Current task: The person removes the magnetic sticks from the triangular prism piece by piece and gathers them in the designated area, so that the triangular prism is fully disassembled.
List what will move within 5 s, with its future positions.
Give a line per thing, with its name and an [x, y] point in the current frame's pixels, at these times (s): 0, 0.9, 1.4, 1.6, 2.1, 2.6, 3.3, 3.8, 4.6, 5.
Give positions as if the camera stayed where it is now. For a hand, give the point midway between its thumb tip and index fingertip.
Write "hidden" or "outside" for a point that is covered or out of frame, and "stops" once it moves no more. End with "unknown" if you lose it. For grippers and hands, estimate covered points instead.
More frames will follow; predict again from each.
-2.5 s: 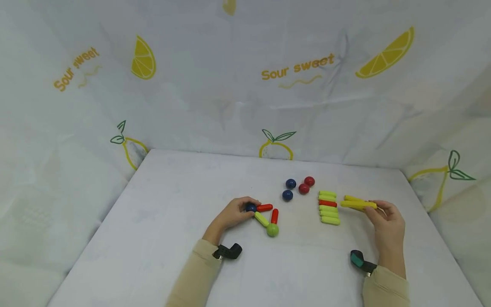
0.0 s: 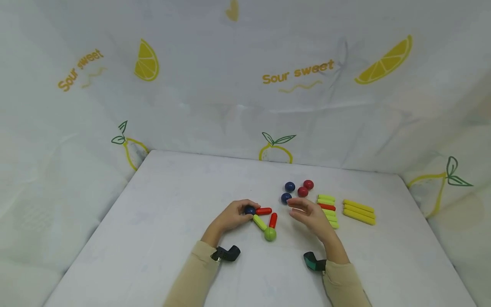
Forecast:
short red magnetic stick: [273, 220] [274, 222] [275, 223] [276, 222] [280, 214] [318, 217] [332, 230] [329, 229] stops
right hand: [295, 207] [279, 222] [280, 222] [281, 222] [288, 216] [326, 216] [342, 231] [340, 232] [343, 221] [314, 210]

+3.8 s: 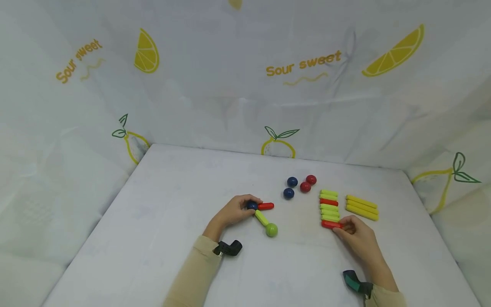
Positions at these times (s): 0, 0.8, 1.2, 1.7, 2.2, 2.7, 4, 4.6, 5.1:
short red magnetic stick: [265, 206] [265, 206] [265, 206] [265, 206] [266, 206] [267, 206] [311, 208] [333, 230] [333, 231]
green magnetic ball: [272, 229] [272, 229] [272, 229] [272, 229] [272, 229] [272, 228] [279, 220] stops
right hand: [343, 228] [346, 217] [317, 206] [280, 204] [273, 207] [274, 206] [319, 209] [341, 231] [344, 233]

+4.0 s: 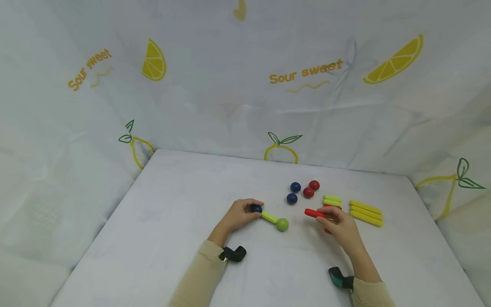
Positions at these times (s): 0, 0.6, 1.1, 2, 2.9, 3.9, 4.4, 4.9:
short red magnetic stick: [315, 213] [336, 235] stops
green magnetic ball: [282, 224] [282, 224] [282, 224] [284, 220] [285, 216] [285, 216] [301, 207] [306, 204]
right hand: [323, 214] [345, 236] [347, 239] [341, 222] [286, 215] [287, 216] [304, 206] [311, 200]

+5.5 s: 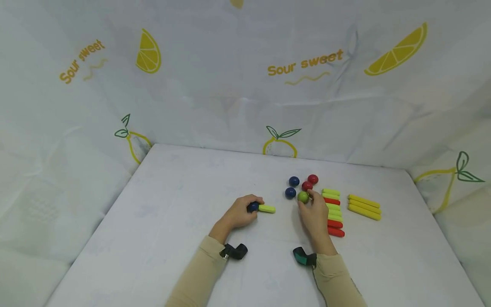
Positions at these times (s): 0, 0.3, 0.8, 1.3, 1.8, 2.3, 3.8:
short lime green magnetic stick: [266, 208] [267, 207] [267, 207] [271, 209] [278, 204] [298, 208] [336, 235]
right hand: [310, 196] [308, 193] [280, 206] [279, 210] [285, 206] [307, 209] [349, 237]

